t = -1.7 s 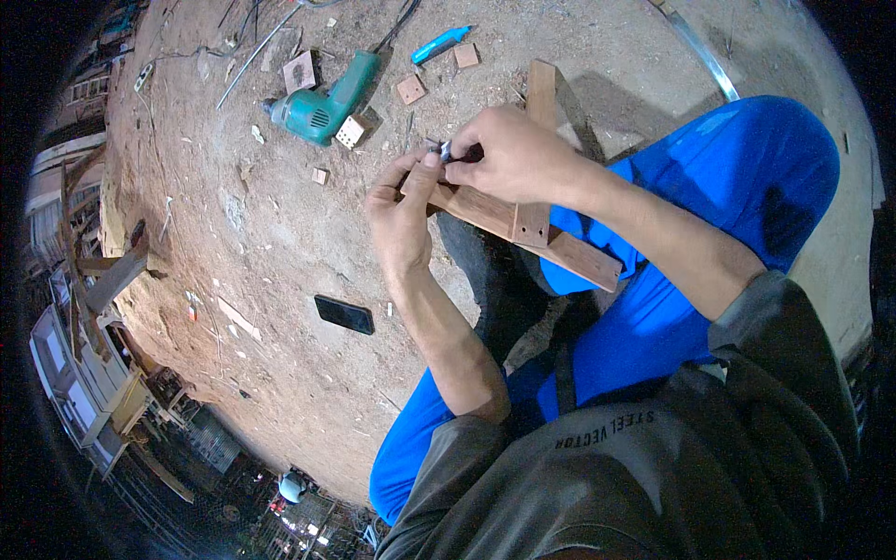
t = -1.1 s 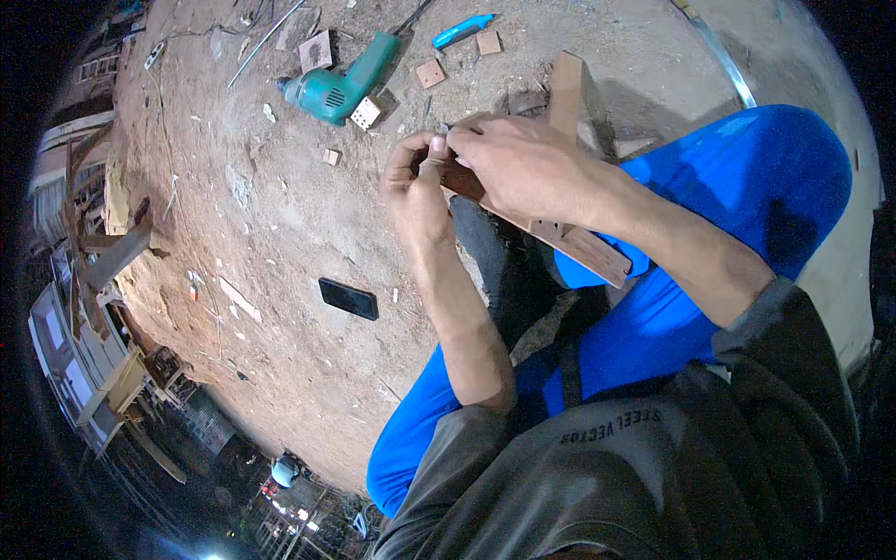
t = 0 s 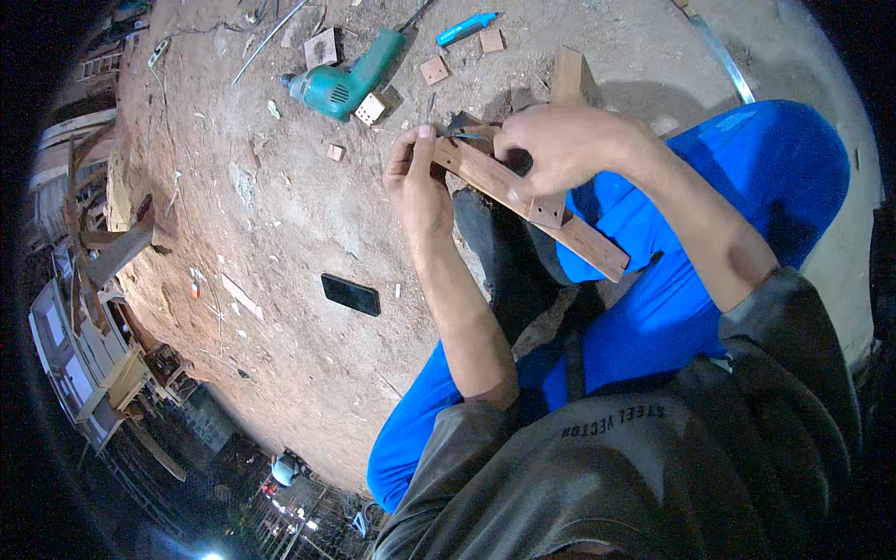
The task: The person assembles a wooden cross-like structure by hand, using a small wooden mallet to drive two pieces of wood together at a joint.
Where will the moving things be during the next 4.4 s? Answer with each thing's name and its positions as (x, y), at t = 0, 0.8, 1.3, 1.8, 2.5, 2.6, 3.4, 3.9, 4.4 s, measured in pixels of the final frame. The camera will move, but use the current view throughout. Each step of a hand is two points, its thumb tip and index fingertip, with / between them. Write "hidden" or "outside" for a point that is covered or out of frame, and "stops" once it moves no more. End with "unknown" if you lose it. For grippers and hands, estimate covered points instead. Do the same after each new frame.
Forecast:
T-shaped wooden assembly: (546, 209) (622, 8) (462, 75) (336, 118) (350, 63) (359, 31) hidden hidden hidden
left hand: (422, 132)/(429, 127) (409, 139)/(409, 135) (536, 137)/(499, 94) (475, 126)/(476, 114) (440, 143)/(433, 123) (446, 142)/(428, 109) (506, 148)/(492, 134) (501, 145)/(484, 135) (500, 144)/(485, 129)
right hand: (520, 193)/(516, 159) outside (495, 47)/(461, 3) (543, 196)/(534, 132) (466, 259)/(474, 240) (475, 259)/(471, 232) outside unknown

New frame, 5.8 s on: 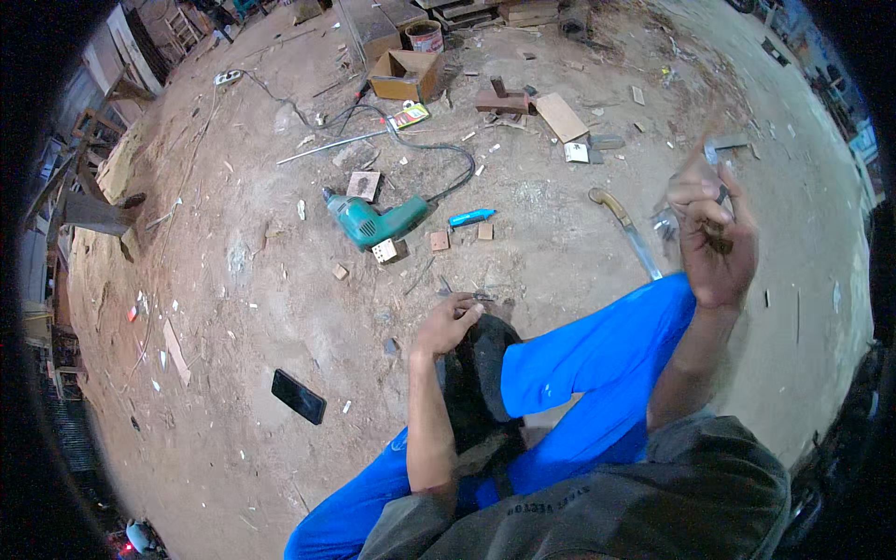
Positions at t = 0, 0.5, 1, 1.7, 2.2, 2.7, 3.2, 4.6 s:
T-shaped wooden assembly: (696, 182) (682, 66) (621, 107) (625, 111) (553, 141) (445, 244) (507, 235) (481, 236)
left hand: (481, 309)/(470, 296) (478, 311)/(466, 298) (469, 308)/(459, 296) (473, 305)/(460, 295) (474, 305)/(467, 298) (476, 301)/(479, 286) (509, 308)/(502, 288) (500, 307)/(497, 294)
right hand: (729, 175)/(718, 181) (663, 197)/(664, 182) (633, 193)/(630, 188) (597, 196)/(593, 189) (556, 223)/(554, 216) (485, 343)/(501, 329) (409, 96)/(407, 91) (461, 141)/(457, 128)

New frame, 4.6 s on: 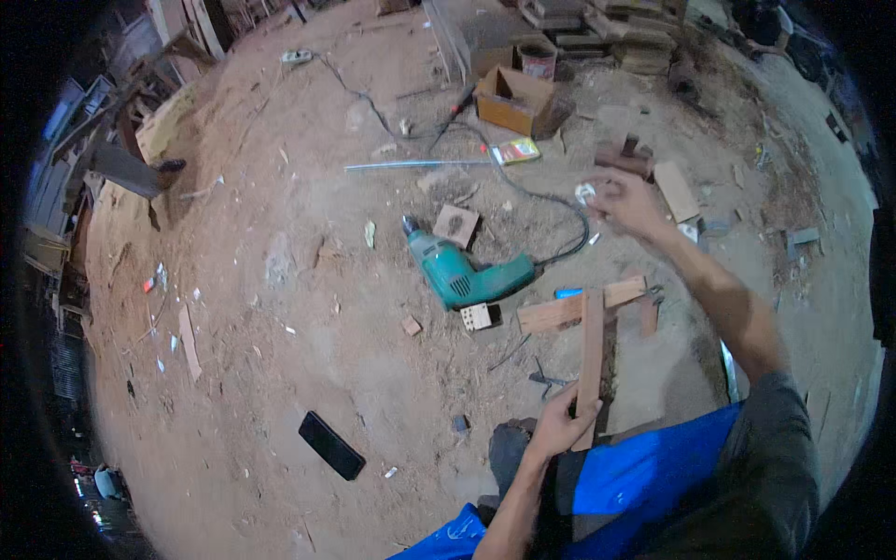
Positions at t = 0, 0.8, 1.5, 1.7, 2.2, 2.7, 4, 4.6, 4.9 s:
T-shaped wooden assembly: (592, 319) (576, 313) (568, 312) (579, 316) (585, 332) (616, 314) hidden (844, 188) (843, 182)
left hand: (599, 403)/(595, 386) (574, 385)/(565, 370) (573, 387)/(564, 367) (586, 389)/(576, 369) (585, 394)/(575, 380) (603, 404)/(596, 391) (611, 492)/(597, 424) (601, 480)/(581, 428) (600, 474)/(581, 429)

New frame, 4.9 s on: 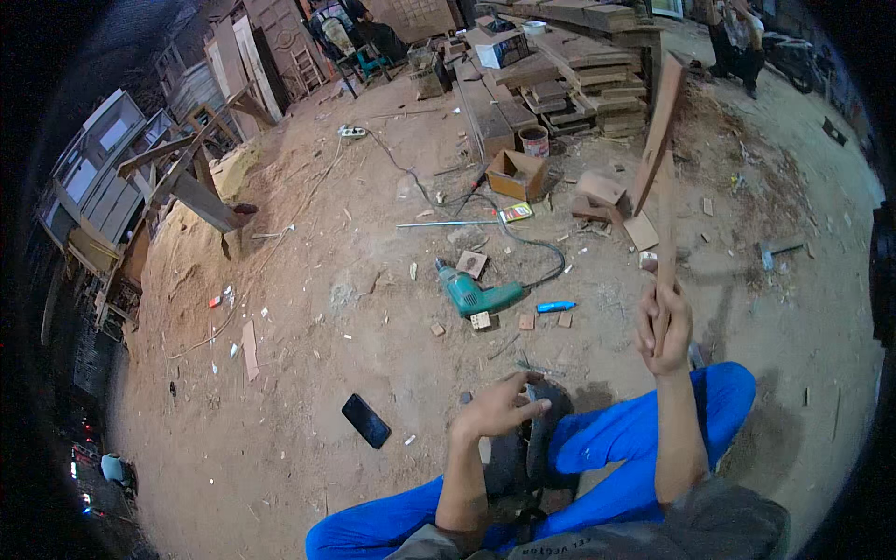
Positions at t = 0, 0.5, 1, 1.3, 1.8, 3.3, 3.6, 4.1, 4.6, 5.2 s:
T-shaped wooden assembly: (664, 168) (638, 199) (665, 189) (674, 193) (654, 198) (666, 190) (643, 198) (657, 191) (639, 198) (628, 196)
left hand: (545, 404)/(536, 379) (533, 400)/(523, 376) (570, 403)/(566, 390) (564, 398)/(560, 387) (562, 394)/(559, 386) stops
right hand: (668, 287)/(647, 265) (672, 288)/(649, 278) (679, 286)/(659, 278) (690, 284)/(670, 273) (676, 296)/(652, 284) (688, 303)/(664, 285) (684, 306)/(656, 290) (688, 307)/(662, 289) (678, 309)/(648, 294) (663, 317)/(635, 298)

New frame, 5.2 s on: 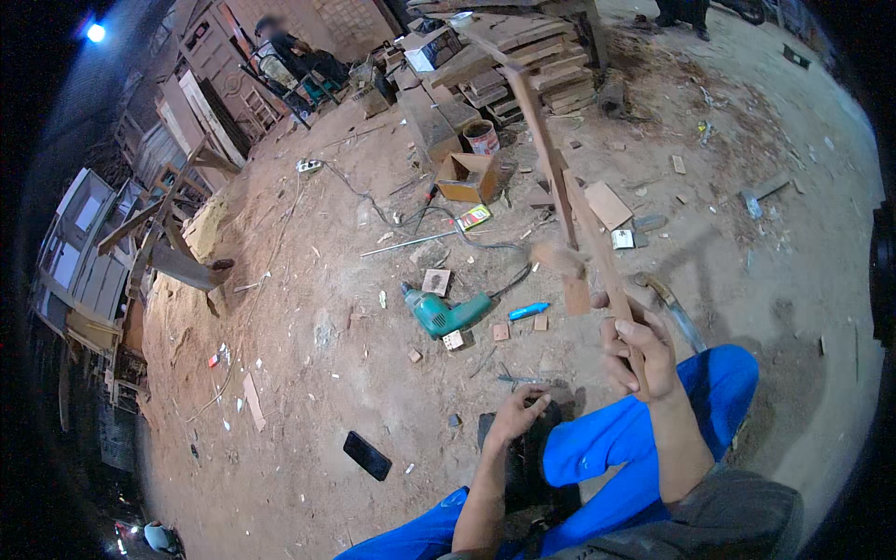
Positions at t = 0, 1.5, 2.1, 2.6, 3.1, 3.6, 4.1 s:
T-shaped wooden assembly: (564, 186) (414, 405) (428, 362) (423, 378) (422, 381) (425, 369) (426, 355)
left hand: (548, 399)/(546, 390) (401, 401)/(412, 369) (418, 395)/(425, 372) (424, 387)/(440, 382) (418, 397)/(427, 399) (414, 388)/(431, 376) (419, 388)/(445, 367)
right hand: (629, 324)/(595, 304) (518, 438)/(494, 450) (536, 414)/(507, 421) (531, 422)/(501, 427) (524, 428)/(501, 429) (534, 419)/(503, 421) (535, 421)/(505, 418)

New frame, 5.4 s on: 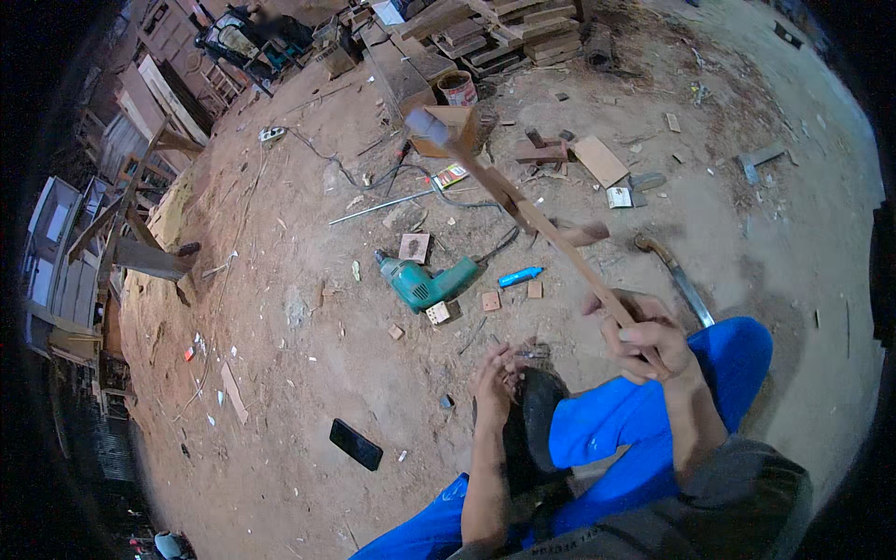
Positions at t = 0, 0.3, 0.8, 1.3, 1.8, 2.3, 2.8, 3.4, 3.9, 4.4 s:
T-shaped wooden assembly: (514, 200) (522, 203) (507, 216) (531, 199) (517, 215) (515, 233) (506, 256) (494, 260) (497, 259) (500, 241)
left hand: (493, 358)/(507, 350) (541, 387)/(516, 391) (535, 407)/(515, 394) (517, 413)/(516, 396) (518, 407)/(514, 391) (524, 409)/(521, 394) (515, 402)/(517, 395) (514, 396)/(515, 393) stops
right hand: (629, 325)/(586, 308) (628, 324)/(584, 310) (626, 331)/(575, 319) (631, 311)/(582, 300) (617, 314)/(572, 306) (592, 314)/(559, 316) (574, 325)/(545, 329) (567, 334)/(540, 337) (567, 335)/(537, 334) (584, 330)/(550, 328)

